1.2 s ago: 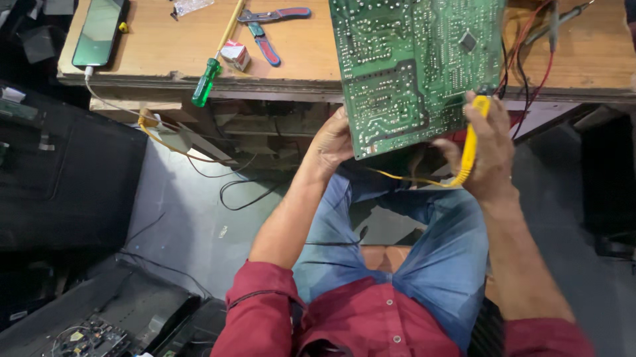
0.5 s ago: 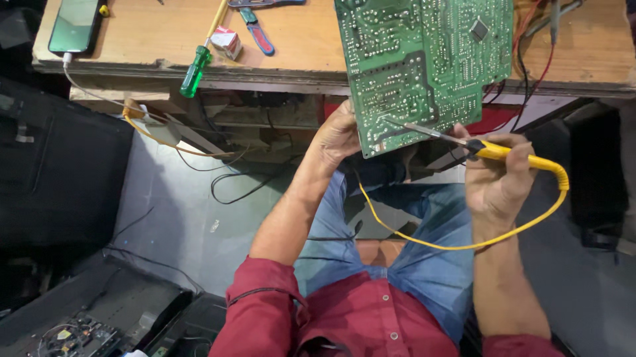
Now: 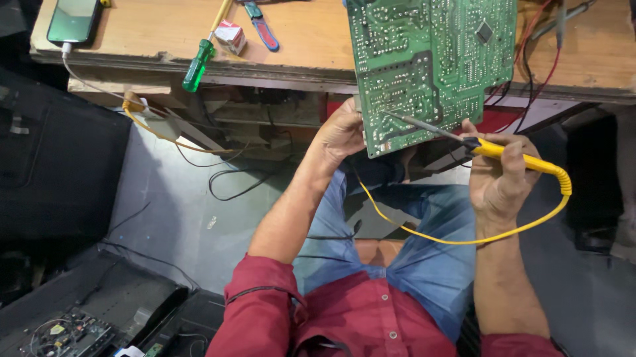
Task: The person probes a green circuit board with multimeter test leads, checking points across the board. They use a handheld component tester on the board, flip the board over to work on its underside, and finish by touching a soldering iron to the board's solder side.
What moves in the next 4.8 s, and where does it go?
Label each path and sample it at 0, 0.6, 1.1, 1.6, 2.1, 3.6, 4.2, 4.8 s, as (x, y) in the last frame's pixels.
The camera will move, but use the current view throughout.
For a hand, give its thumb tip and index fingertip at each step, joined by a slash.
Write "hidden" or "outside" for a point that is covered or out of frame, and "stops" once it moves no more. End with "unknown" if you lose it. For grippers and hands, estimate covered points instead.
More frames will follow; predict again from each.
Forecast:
green circuit board: (430, 61) (417, 58) (410, 54) (434, 53) (431, 58) (427, 69) stops
yellow soldering iron: (482, 147) (575, 148) (594, 160) (491, 146) (480, 139) (479, 156) (477, 156) (474, 169)
right hand: (519, 148)/(497, 146) (611, 163)/(581, 149) (628, 174)/(595, 153) (514, 154)/(505, 143) (498, 145)/(493, 137) (496, 162)/(493, 150) (491, 162)/(488, 149) (483, 177)/(482, 165)

